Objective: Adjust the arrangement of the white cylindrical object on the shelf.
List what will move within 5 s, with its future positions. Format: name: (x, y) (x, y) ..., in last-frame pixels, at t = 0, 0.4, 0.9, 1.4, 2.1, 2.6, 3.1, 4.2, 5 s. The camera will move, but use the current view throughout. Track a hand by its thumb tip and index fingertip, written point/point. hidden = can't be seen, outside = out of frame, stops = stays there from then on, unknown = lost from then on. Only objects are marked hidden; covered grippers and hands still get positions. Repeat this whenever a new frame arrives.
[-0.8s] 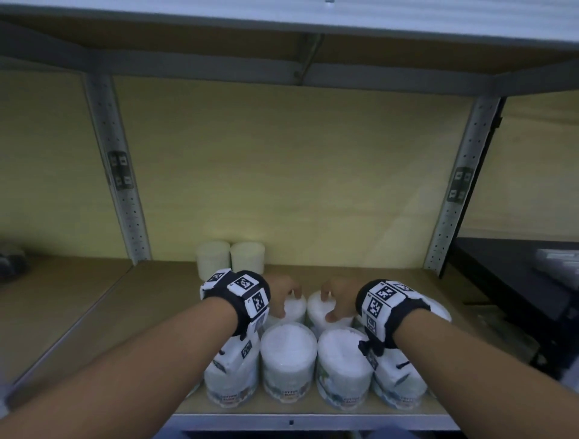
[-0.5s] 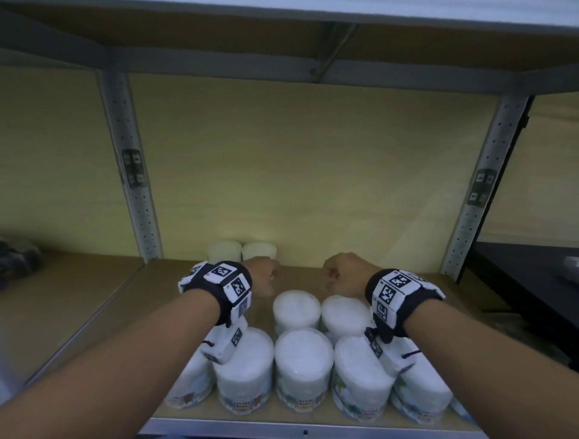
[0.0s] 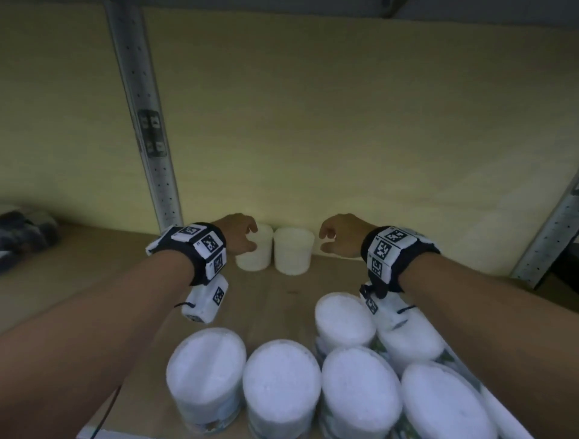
left hand: (257, 245)/(254, 227) (262, 231)/(257, 218) (261, 234)/(254, 221) (261, 233)/(255, 221) (261, 234)/(256, 222) (260, 234)/(255, 222) (261, 234)/(256, 222) (273, 235)/(256, 223) (269, 233)/(253, 223)
right hand: (322, 244)/(321, 236) (288, 232)/(297, 227) (283, 239)/(296, 230) (298, 236)/(288, 226) (298, 242)/(288, 227) (282, 240)/(299, 230) (300, 242)/(289, 227) (296, 232)/(289, 222) (296, 235)/(291, 222)

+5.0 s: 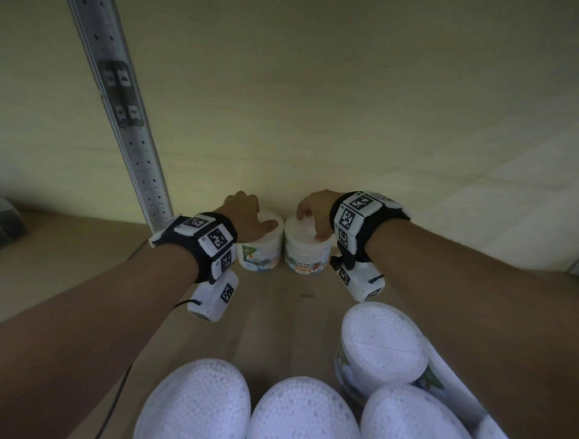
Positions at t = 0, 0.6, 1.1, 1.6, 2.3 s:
white cylindrical cotton swab tub: (260, 244) (260, 241) (258, 246) (236, 296) (229, 340)
white cylindrical cotton swab tub: (308, 245) (307, 245) (306, 251) (298, 301) (294, 343)
left hand: (276, 222)/(255, 210) (262, 228)/(272, 207) (260, 235)/(274, 216) (238, 289)/(257, 256) (218, 346)/(248, 301)
right hand: (310, 225)/(302, 209) (312, 220)/(304, 209) (310, 234)/(299, 218) (299, 271)/(288, 252) (313, 354)/(289, 312)

